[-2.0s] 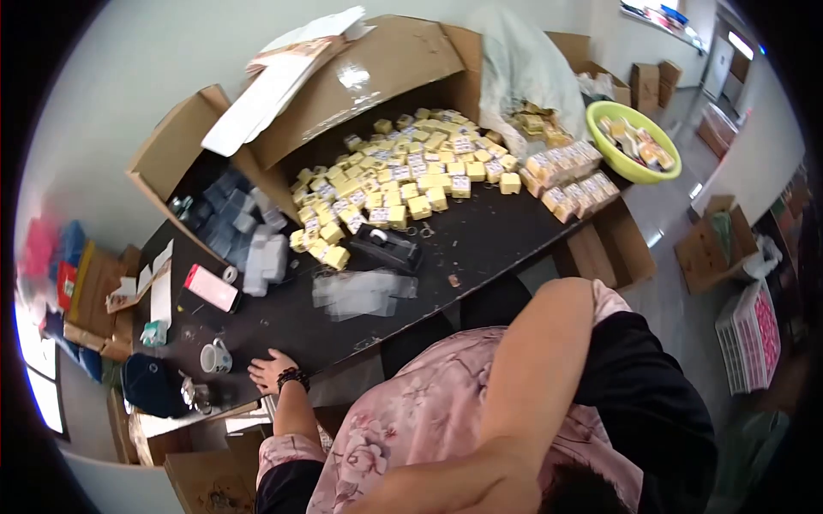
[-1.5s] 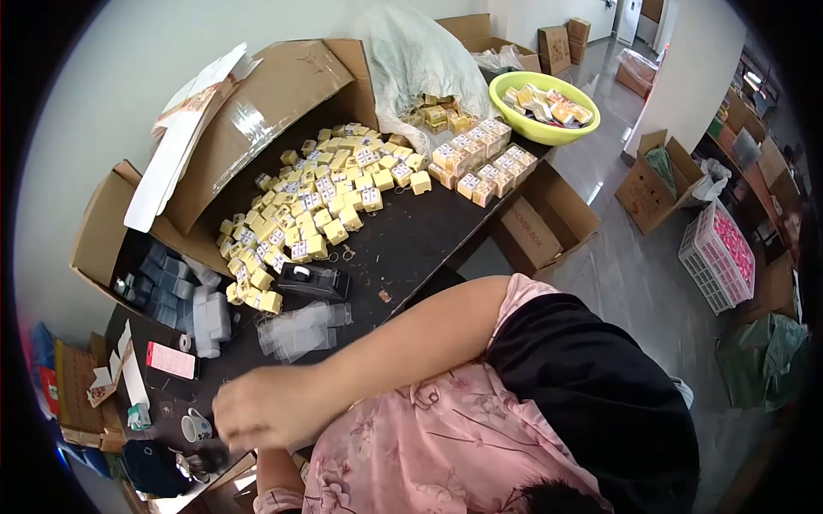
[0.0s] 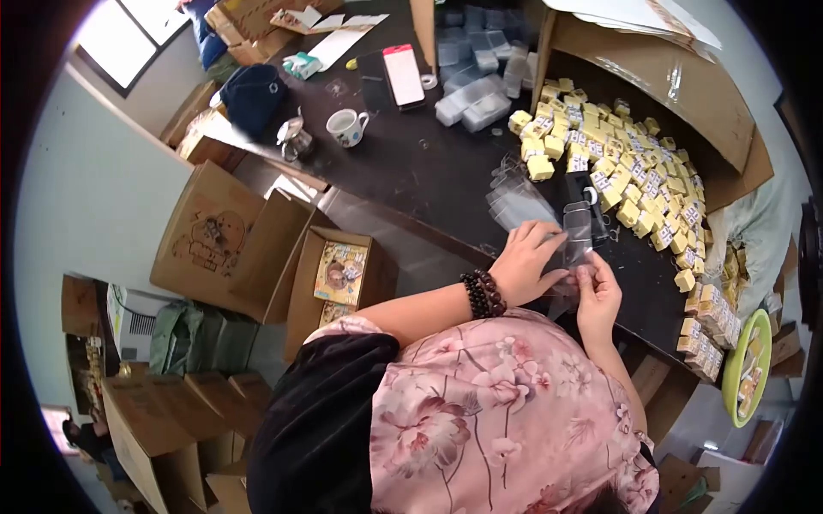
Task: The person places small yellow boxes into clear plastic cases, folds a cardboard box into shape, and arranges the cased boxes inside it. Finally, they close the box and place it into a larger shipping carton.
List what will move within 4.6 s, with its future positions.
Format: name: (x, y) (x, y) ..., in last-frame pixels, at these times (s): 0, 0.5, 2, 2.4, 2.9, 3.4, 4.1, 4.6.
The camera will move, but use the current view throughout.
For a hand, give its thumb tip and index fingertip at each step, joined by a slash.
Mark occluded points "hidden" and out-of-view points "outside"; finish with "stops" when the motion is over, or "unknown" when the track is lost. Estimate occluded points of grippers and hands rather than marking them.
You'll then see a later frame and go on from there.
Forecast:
clear plastic case: (577, 239) (561, 232) (614, 288) (646, 244) (653, 236) (665, 232) (667, 255) (647, 270)
yellow printed card insert: hidden hidden hidden (729, 240) (677, 256) (676, 243) (671, 247) (655, 263)
left hand: (559, 273)/(564, 236) (556, 262)/(542, 248) (596, 271)/(600, 278) (629, 243)/(636, 228) (644, 255)/(655, 236) (650, 256)/(663, 240) (655, 253)/(667, 227) (650, 263)/(656, 237)
right hand: (581, 269)/(583, 251) (569, 261)/(579, 231) (731, 268)/(738, 256) (731, 240)/(732, 232) (674, 262)/(686, 246) (675, 255)/(684, 239) (680, 260)/(684, 250) (661, 261)/(660, 254)

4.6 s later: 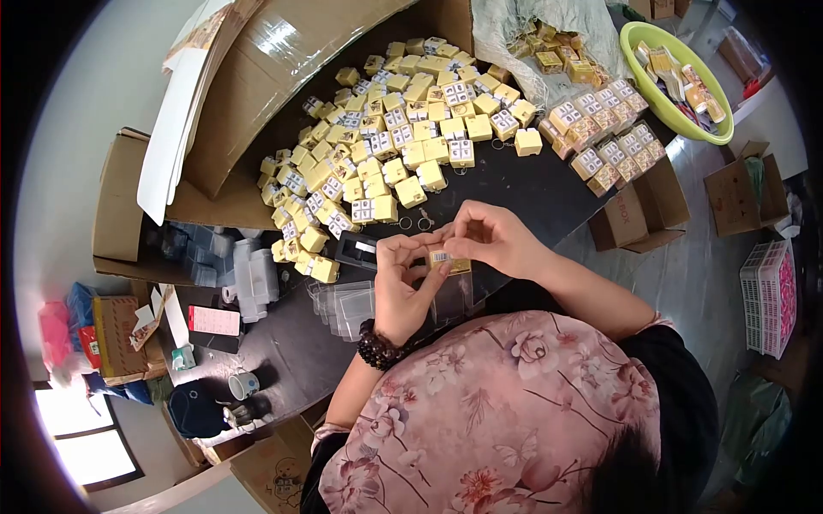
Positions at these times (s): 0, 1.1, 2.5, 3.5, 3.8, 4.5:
clear plastic case: (449, 280) (441, 278) (429, 279) (418, 269) (427, 275) (427, 274)
yellow printed card insert: (449, 261) (435, 259) (422, 291) (413, 285) (420, 287) (420, 286)
small yellow keychain box: (527, 141) (527, 141) (437, 275) (421, 265) (430, 271) (430, 269)
left hand: (445, 266)/(420, 241) (428, 262)/(425, 248) (434, 291)/(420, 244) (435, 286)/(411, 242) (447, 292)/(422, 243) (445, 288)/(421, 242)
right hand: (451, 250)/(445, 241) (472, 212)/(471, 195) (450, 267)/(443, 257) (446, 273)/(449, 263) (460, 268)/(451, 258) (445, 265)/(439, 262)

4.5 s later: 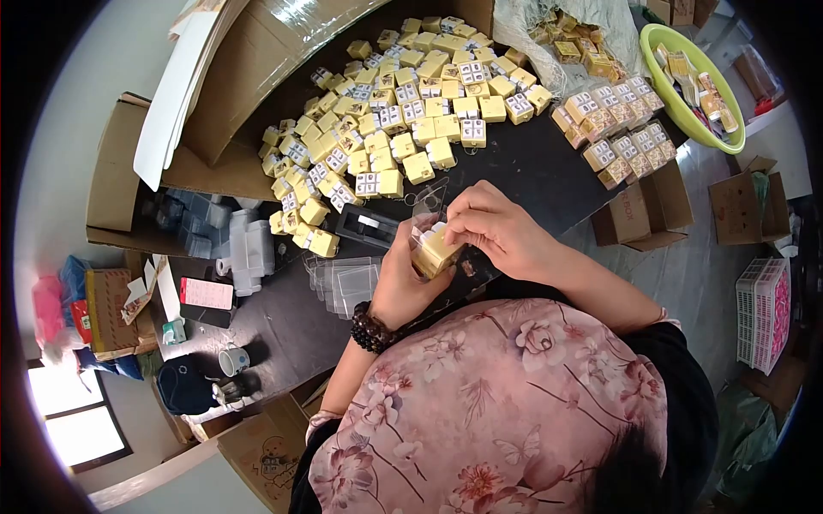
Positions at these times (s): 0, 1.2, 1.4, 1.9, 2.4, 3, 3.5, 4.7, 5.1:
clear plastic case: (435, 251) (443, 279) (436, 282) (399, 286) (391, 281) (394, 272) (401, 269) (385, 272) (399, 276)
yellow printed card insert: (427, 263) (449, 300) (443, 301) (409, 302) (401, 295) hidden hidden (403, 282) (413, 289)
small yellow keychain box: (438, 245) (438, 265) (433, 269) (394, 277) (388, 271) (393, 267) (401, 266) (379, 268) (392, 269)
left hand: (452, 268)/(430, 218) (448, 282)/(453, 246) (451, 283)/(444, 249) (376, 265)/(397, 248) (377, 263)/(392, 243) (398, 267)/(388, 246) (413, 270)/(390, 240) (358, 272)/(367, 242) (366, 259)/(390, 241)
right hand: (456, 242)/(450, 239) (440, 263)/(440, 247) (441, 252)/(432, 247) (411, 238)/(409, 233) (423, 245)/(429, 249) (423, 252)/(422, 252) (419, 270)/(429, 279) (410, 264)/(419, 261) (402, 237)/(409, 230)

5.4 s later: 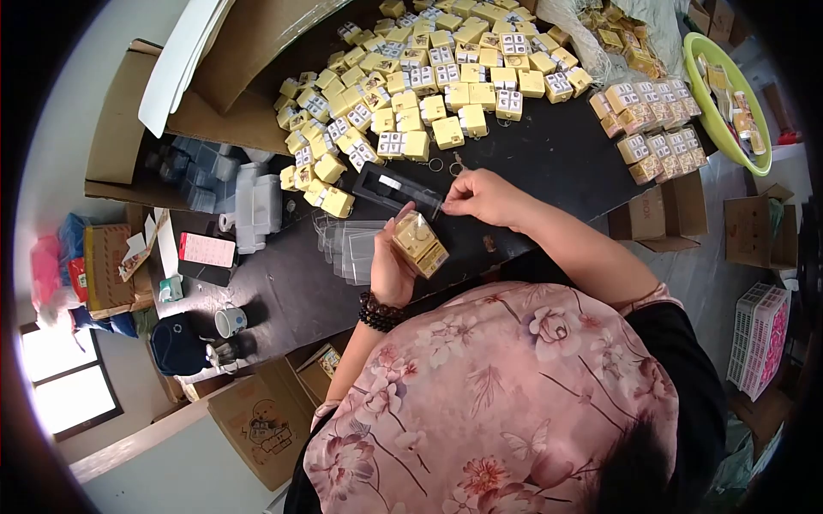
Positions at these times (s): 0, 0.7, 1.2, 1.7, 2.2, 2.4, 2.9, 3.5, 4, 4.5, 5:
clear plastic case: (419, 244) (425, 234) (488, 256) (703, 140) stops
yellow printed card insert: (431, 258) (440, 243) (493, 272) hidden hidden hidden hidden hidden hidden hidden hidden
small yellow keychain box: (413, 234) (412, 227) (474, 245) (702, 138) (697, 134) stops
clear plastic case: hidden hidden hidden hidden (394, 260) (394, 260) (391, 263) (383, 280) (397, 297) (406, 296) (420, 275)
left hand: (384, 221)/(411, 206) (375, 221)/(418, 200) (421, 222)/(450, 198) (390, 269)/(342, 248) (403, 286)/(354, 251) (410, 289)/(356, 258) (412, 293)/(351, 268) (386, 310)/(337, 297) (365, 351)/(343, 337) (372, 326)/(383, 311) (385, 304)/(399, 291)
right hand: (442, 210)/(449, 210) (444, 246)/(459, 249) (493, 226)/(463, 239) (703, 144)/(722, 139) (492, 252)/(484, 243) (407, 282)/(390, 259) (390, 267)/(383, 247) (371, 295)/(377, 294) (372, 315)/(362, 302) (416, 144)/(409, 140) (594, 16)/(597, 7)

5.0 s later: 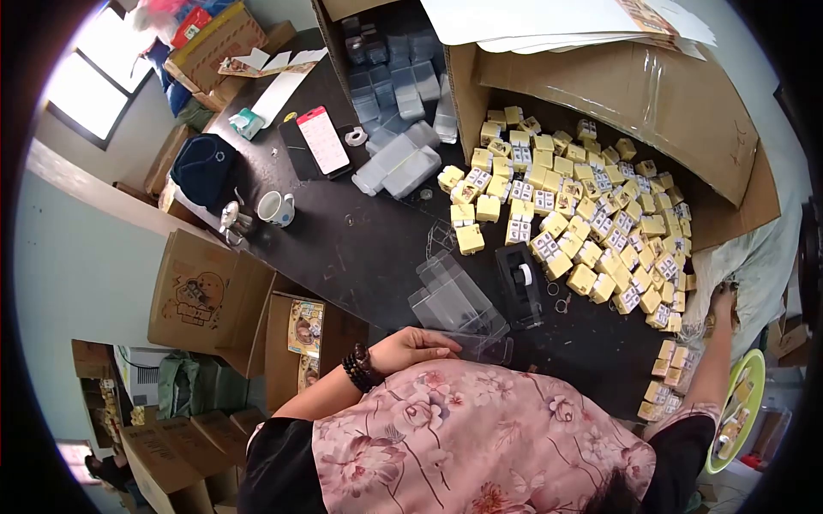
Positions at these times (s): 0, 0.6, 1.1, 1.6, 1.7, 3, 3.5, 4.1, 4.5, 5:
yellow printed card insert: hidden hidden (735, 287) (616, 290) (587, 278) (542, 286) (527, 293) (537, 308) (512, 334) (519, 335)
clear plastic case: (471, 347) (461, 337) (434, 308) (437, 261) (421, 265) (476, 279) (476, 279) (515, 306) (492, 338) (496, 337)
left hand: (445, 352)/(460, 351) (439, 342)/(453, 342) (415, 316)/(426, 297) (467, 306)/(459, 260) (444, 302)/(430, 261) (475, 309)/(485, 272) (485, 316)/(496, 283) (478, 341)/(487, 307) (499, 352)/(516, 310) (507, 353)/(511, 299)
right hand: (717, 283)/(724, 278) (716, 288)/(716, 286) (733, 287)/(739, 282) (606, 283)/(618, 267) (576, 270)/(591, 245) (544, 297)/(557, 264) (535, 310)/(539, 279) (544, 323)/(556, 296) (536, 331)/(537, 322) (525, 330)/(527, 318)

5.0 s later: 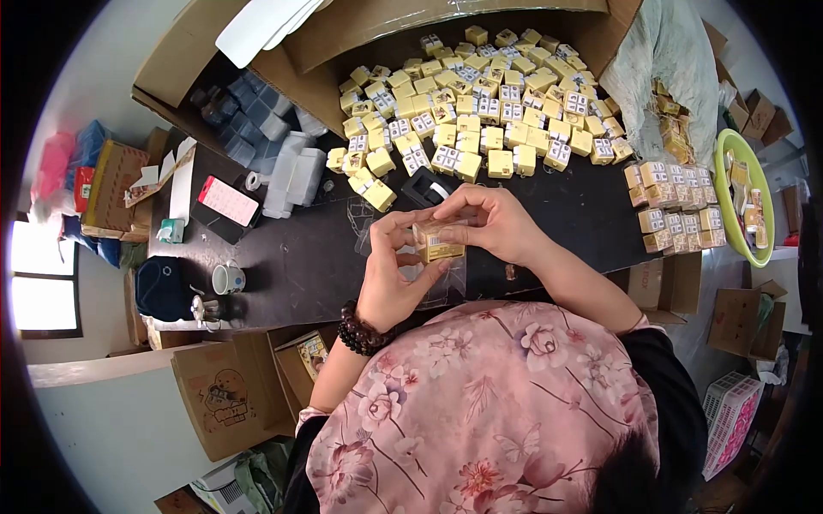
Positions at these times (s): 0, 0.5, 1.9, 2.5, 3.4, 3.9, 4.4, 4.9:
yellow printed card insert: (441, 242) (442, 248) (396, 286) (419, 286) (464, 285) (466, 299) (459, 299) (458, 302)
clear plastic case: (441, 260) (439, 262) (394, 278) (432, 243) (454, 265) (459, 277) stops
small yellow keychain box: (500, 163) (500, 163) (492, 198) (435, 241) (451, 254) (456, 266) stops
left hand: (445, 264)/(411, 215) (443, 270)/(415, 215) (402, 303)/(402, 251) (455, 258)/(419, 211) (445, 268)/(460, 226) (434, 248)/(468, 240) (458, 277)/(471, 251) (428, 242)/(470, 247)
right hand: (443, 233)/(436, 222) (448, 226)/(446, 227) (518, 178)/(500, 160) (464, 234)/(457, 217) (469, 248)/(463, 234) (458, 250)/(460, 243) (463, 246)/(454, 240) (469, 258)/(459, 251)

